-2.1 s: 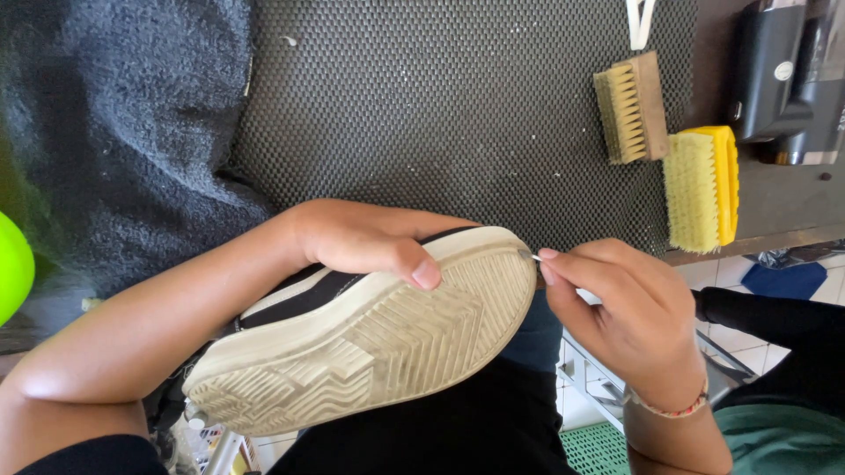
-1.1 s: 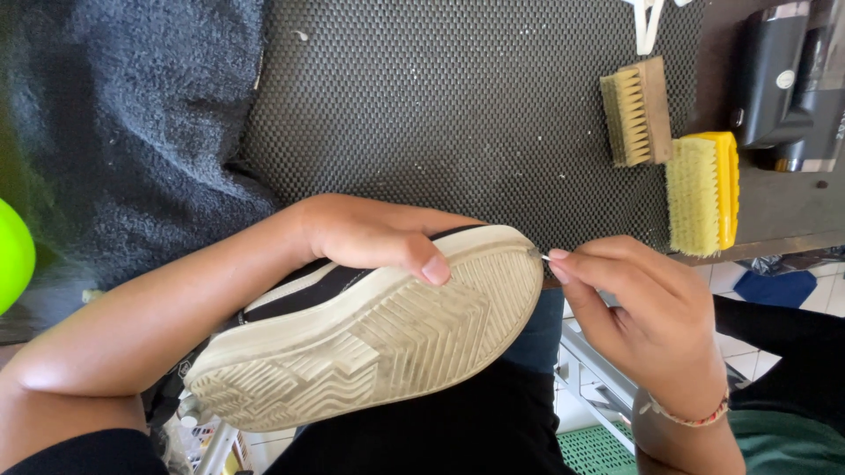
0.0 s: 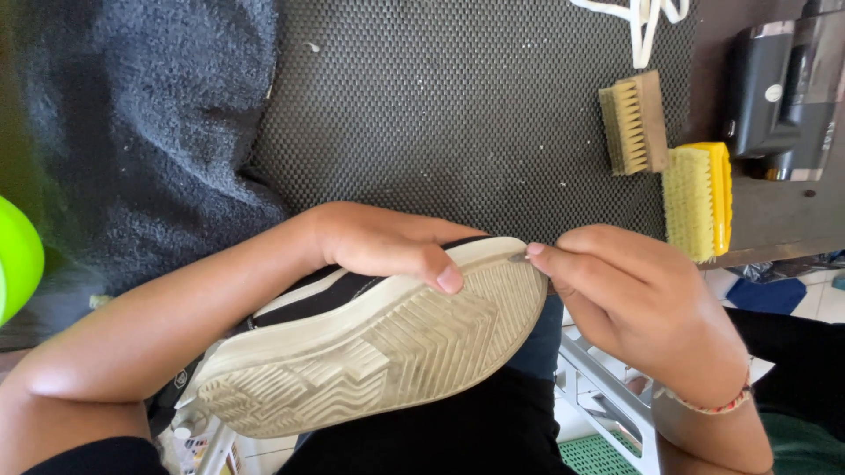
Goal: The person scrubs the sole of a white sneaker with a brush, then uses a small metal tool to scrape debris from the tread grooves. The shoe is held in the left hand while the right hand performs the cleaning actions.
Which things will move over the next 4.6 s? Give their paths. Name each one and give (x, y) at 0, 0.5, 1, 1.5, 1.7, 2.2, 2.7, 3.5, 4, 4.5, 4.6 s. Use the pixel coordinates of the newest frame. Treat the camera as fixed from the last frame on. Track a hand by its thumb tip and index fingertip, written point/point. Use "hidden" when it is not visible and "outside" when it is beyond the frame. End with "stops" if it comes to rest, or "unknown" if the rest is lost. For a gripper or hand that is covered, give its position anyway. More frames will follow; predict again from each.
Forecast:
left hand: (463, 282)/(523, 270) (462, 285)/(521, 282) (468, 234)/(509, 283) (464, 247)/(512, 290) (463, 251)/(513, 288) (453, 256)/(503, 294) (441, 257)/(498, 308) (434, 263)/(500, 309) (444, 249)/(514, 254) (486, 233)/(531, 243) (484, 247)/(522, 262)
right hand: (550, 266)/(539, 264) (556, 268)/(533, 262) (519, 276)/(516, 273) (525, 282)/(497, 275) (497, 295)/(489, 289) (476, 299)/(470, 293) (460, 304)/(453, 302) (393, 330)/(387, 335) (521, 354)/(496, 327) (643, 323)/(637, 310) (627, 313)/(621, 304)

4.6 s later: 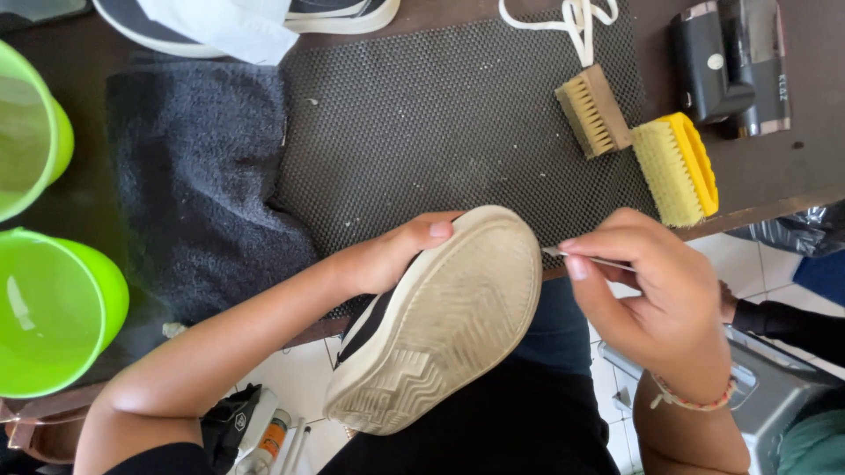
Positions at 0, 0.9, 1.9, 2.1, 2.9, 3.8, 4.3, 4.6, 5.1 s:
left hand: (450, 225)/(498, 241) (421, 287)/(510, 223) (413, 281)/(508, 252) (413, 277)/(505, 245) (421, 276)/(504, 247) (416, 266)/(497, 240) (421, 267)/(495, 237) stops
right hand: (575, 256)/(569, 249) (519, 265)/(523, 257) (512, 276)/(513, 264) (501, 273)/(495, 257) (503, 272)/(492, 251) (506, 258)/(505, 244) (530, 259)/(527, 253) stops

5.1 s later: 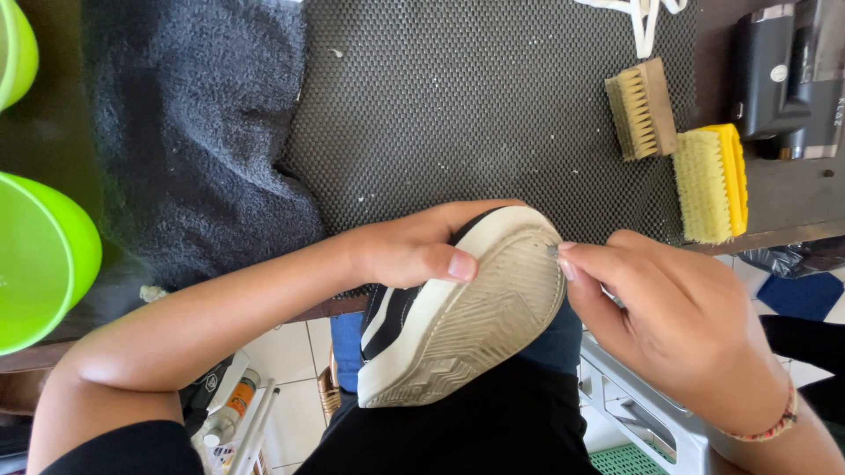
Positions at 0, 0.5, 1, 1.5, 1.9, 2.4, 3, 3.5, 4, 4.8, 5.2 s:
left hand: (476, 266)/(546, 235) (470, 267)/(548, 239) (474, 269)/(549, 237) (476, 263)/(540, 232) (466, 249)/(533, 224) (463, 252)/(535, 225) (463, 250)/(534, 228) (461, 250)/(534, 227) (463, 249)/(533, 225) (465, 249)/(524, 197) (465, 248)/(523, 200)
right hand: (581, 268)/(579, 258) (580, 261)/(578, 255) (578, 268)/(573, 259) (573, 263)/(571, 257) (597, 257)/(597, 239) (559, 262)/(559, 249) (569, 265)/(568, 244) (548, 254)/(545, 245) (563, 258)/(561, 247) (532, 252)/(539, 237) (541, 248)/(549, 233)

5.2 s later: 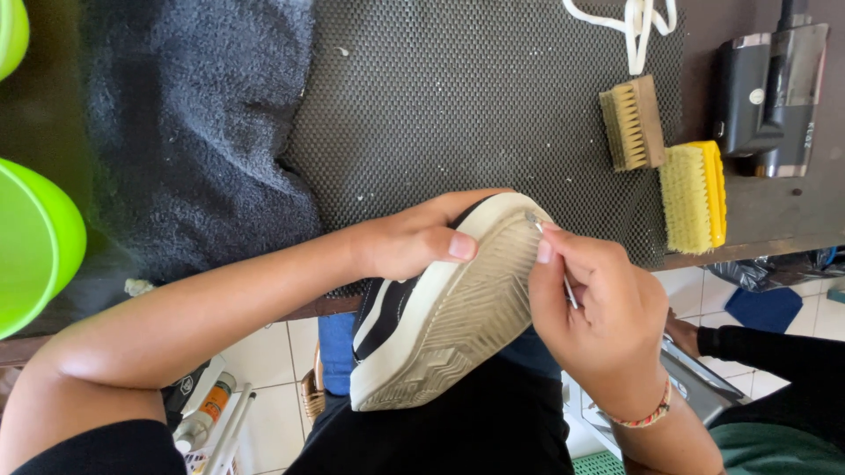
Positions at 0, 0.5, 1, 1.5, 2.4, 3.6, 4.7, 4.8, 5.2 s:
left hand: (472, 248)/(525, 204) (472, 247)/(524, 200) (470, 248)/(529, 211) (470, 246)/(534, 219) (473, 244)/(534, 217) (471, 244)/(534, 223) stops
right hand: (546, 250)/(554, 236) (521, 267)/(530, 247) (518, 264)/(518, 268) (539, 250)/(545, 233) (542, 246)/(544, 232) (548, 261)/(539, 245) (559, 265)/(541, 245) (559, 262)/(536, 246) (582, 261)/(571, 244)

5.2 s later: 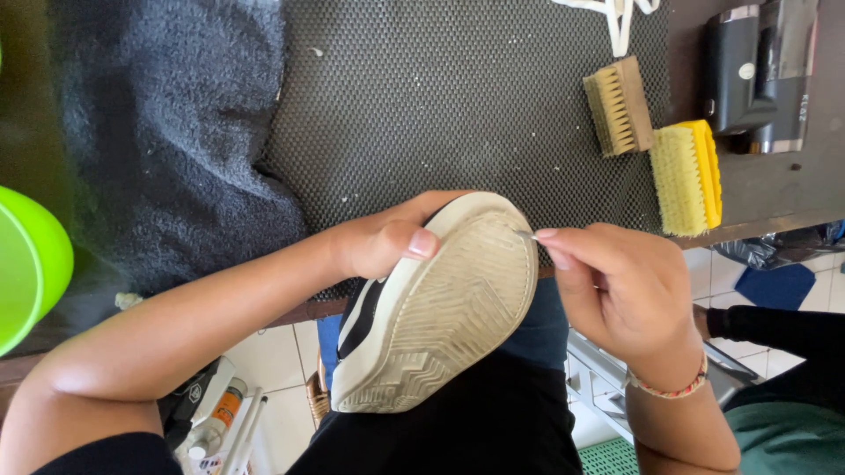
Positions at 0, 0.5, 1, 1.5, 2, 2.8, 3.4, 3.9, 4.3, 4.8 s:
left hand: (437, 245)/(512, 221) (439, 243)/(511, 223) (441, 243)/(508, 223) (438, 244)/(509, 223) (434, 239)/(506, 217) (434, 243)/(502, 222) (434, 247)/(501, 230) (434, 252)/(503, 236) stops

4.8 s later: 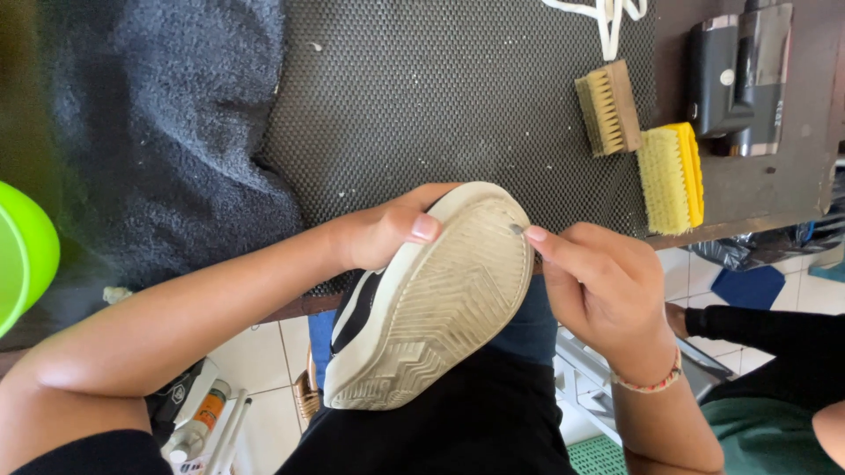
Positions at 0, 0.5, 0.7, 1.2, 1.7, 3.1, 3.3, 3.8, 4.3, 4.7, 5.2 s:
left hand: (444, 241)/(504, 232) (439, 230)/(503, 222) (439, 228)/(504, 218) (439, 227)/(504, 218) (439, 227)/(503, 218) (439, 229)/(507, 219) (440, 228)/(509, 218) (438, 229)/(510, 217) (438, 227)/(506, 218) (438, 228)/(510, 219) (435, 211)/(500, 229)
right hand: (555, 243)/(533, 236) (551, 245)/(532, 237) (556, 249)/(546, 232) (551, 245)/(545, 238) (550, 247)/(544, 239) (517, 241)/(512, 228) (518, 242)/(514, 230) (514, 239)/(510, 225) (522, 232)/(493, 217) (524, 224)/(497, 221) (520, 193)/(483, 207)

